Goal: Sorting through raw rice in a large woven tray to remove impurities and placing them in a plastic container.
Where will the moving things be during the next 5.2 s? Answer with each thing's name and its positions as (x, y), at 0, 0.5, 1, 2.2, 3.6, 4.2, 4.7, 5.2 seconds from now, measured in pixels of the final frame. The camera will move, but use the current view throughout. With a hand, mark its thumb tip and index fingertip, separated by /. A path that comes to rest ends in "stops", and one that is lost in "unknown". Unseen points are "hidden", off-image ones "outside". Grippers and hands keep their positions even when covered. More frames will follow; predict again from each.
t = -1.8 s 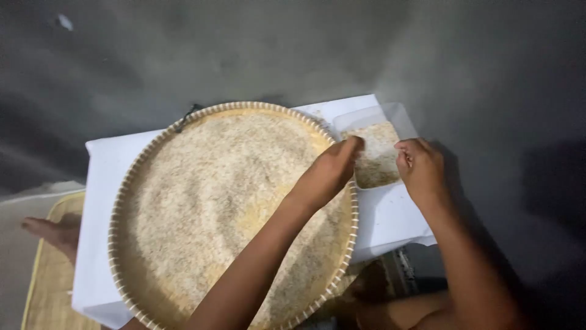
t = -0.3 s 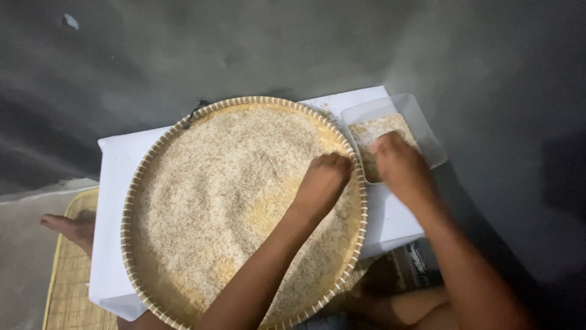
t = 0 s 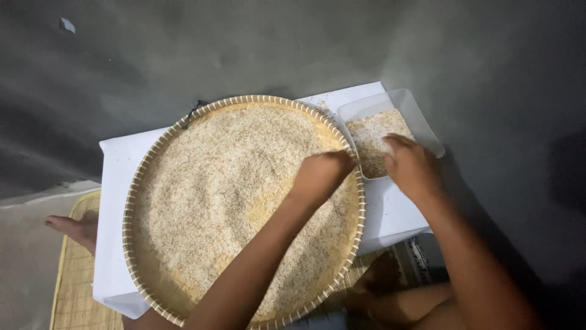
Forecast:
large round woven tray of rice: (244, 215) (244, 215) (244, 215) (254, 223) (244, 224) (246, 220) (247, 217) (238, 206)
left hand: (353, 165)/(343, 170) (209, 269)/(203, 285) (197, 281)/(192, 270) (134, 214)/(142, 210) (117, 214)/(121, 215) (116, 215)/(126, 212) (126, 215)/(128, 212) (110, 218)/(114, 214)
right hand: (389, 157)/(383, 142) (340, 215)/(331, 206) (337, 174)/(342, 175) (353, 152)/(347, 134) (341, 142)/(341, 144) (342, 137)/(345, 138) (339, 139)/(342, 142) (340, 133)/(340, 126)

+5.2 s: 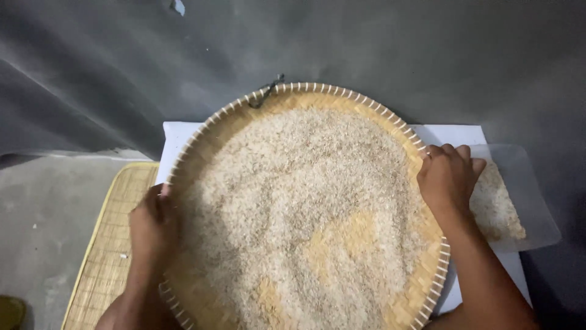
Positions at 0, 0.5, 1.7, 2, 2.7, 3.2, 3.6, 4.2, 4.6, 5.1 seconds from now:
large round woven tray of rice: (305, 220) (307, 234) (315, 244) stops
left hand: (165, 195)/(168, 190) (179, 190)/(180, 193) (287, 213)/(289, 212) (295, 223)/(296, 222) (313, 239)/(321, 232) (288, 191)/(287, 179) (306, 199)/(304, 201) (319, 209)/(323, 203) (324, 172)/(326, 171) (343, 194)/(344, 193)
right hand: (427, 160)/(428, 151) (423, 168)/(423, 164) (327, 221)/(331, 220) (330, 225)/(329, 222) (327, 213)/(323, 227) (474, 171)/(479, 173) (359, 198)/(352, 205) (428, 177)/(422, 194) (461, 197)/(473, 172) (376, 193)/(359, 213)

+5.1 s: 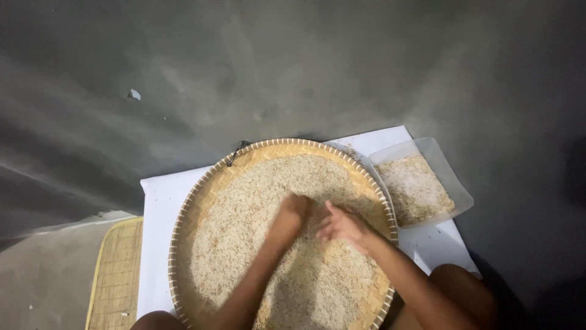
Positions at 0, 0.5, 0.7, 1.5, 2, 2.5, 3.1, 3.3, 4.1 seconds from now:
left hand: (305, 207)/(307, 207) (279, 195)/(282, 189) (274, 196)/(275, 193) (277, 212)/(277, 210) (247, 252)/(248, 269) (260, 255)/(261, 259) (415, 212)/(416, 204) (379, 207)/(382, 196) (343, 198)/(341, 200)
right hand: (327, 201)/(322, 221) (377, 179)/(375, 186) (399, 182)/(403, 171) (331, 220)/(328, 219) (304, 192)/(306, 192) (302, 192)/(304, 193) (449, 201)/(451, 192) (424, 194)/(422, 186) (361, 194)/(361, 193)

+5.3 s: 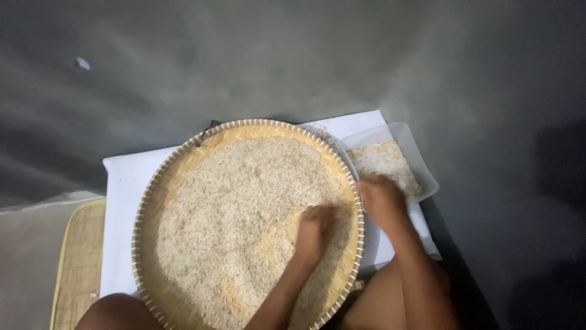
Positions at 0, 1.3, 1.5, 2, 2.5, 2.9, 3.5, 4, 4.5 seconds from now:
left hand: (334, 218)/(339, 212) (264, 230)/(261, 231) (264, 230)/(262, 231) (262, 243)/(258, 241) (353, 212)/(357, 205) (310, 223)/(310, 216) (286, 230)/(289, 225) (287, 219)/(289, 217) (360, 206)/(360, 202)
right hand: (361, 191)/(359, 194) (329, 196)/(328, 197) (299, 210)/(301, 210) (301, 220)/(298, 218) (386, 169)/(388, 169) (342, 199)/(338, 193) (298, 219)/(299, 220) (316, 204)/(314, 202) (390, 173)/(395, 157)

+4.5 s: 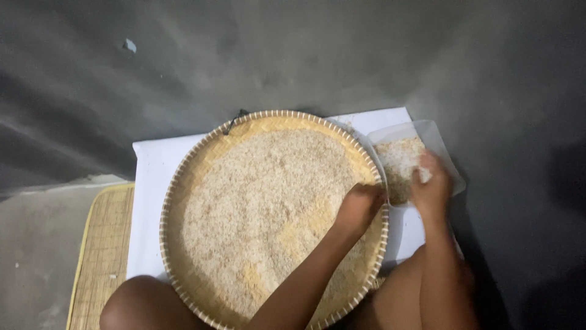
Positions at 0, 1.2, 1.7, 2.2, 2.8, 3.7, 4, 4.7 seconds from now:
left hand: (382, 201)/(382, 196) (353, 205)/(354, 202) (306, 219)/(306, 213) (242, 247)/(243, 234) (253, 246)/(250, 246) (318, 220)/(319, 213) (300, 224)/(300, 218) (377, 210)/(379, 207)
right hand: (414, 171)/(420, 155) (386, 185)/(382, 173) (356, 193)/(348, 186) (281, 239)/(280, 239) (291, 243)/(296, 245) (345, 217)/(336, 215) (325, 222)/(321, 218) (405, 186)/(406, 181)

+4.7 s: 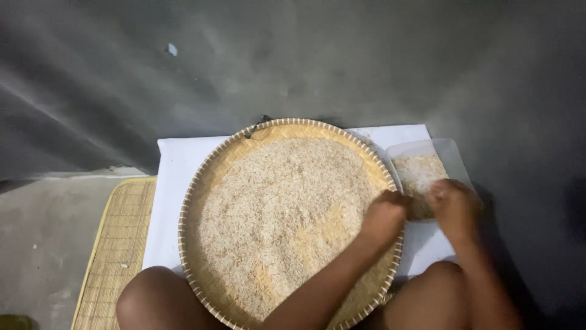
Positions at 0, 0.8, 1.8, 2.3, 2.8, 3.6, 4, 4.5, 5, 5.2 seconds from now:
left hand: (402, 215)/(404, 211) (289, 246)/(292, 242) (428, 208)/(435, 197) (277, 230)/(278, 228) (258, 235)/(256, 229) (261, 237)/(260, 227) (265, 220)/(250, 200) (285, 223)/(270, 197) (289, 232)/(274, 203) (288, 233)/(274, 205)
right hand: (431, 194)/(433, 189) (312, 225)/(310, 217) (455, 199)/(448, 188) (314, 213)/(312, 213) (292, 218)/(293, 215) (446, 204)/(454, 195) (423, 201)/(426, 189) (403, 199)/(405, 192) (285, 198)/(287, 173) (278, 206)/(282, 179)

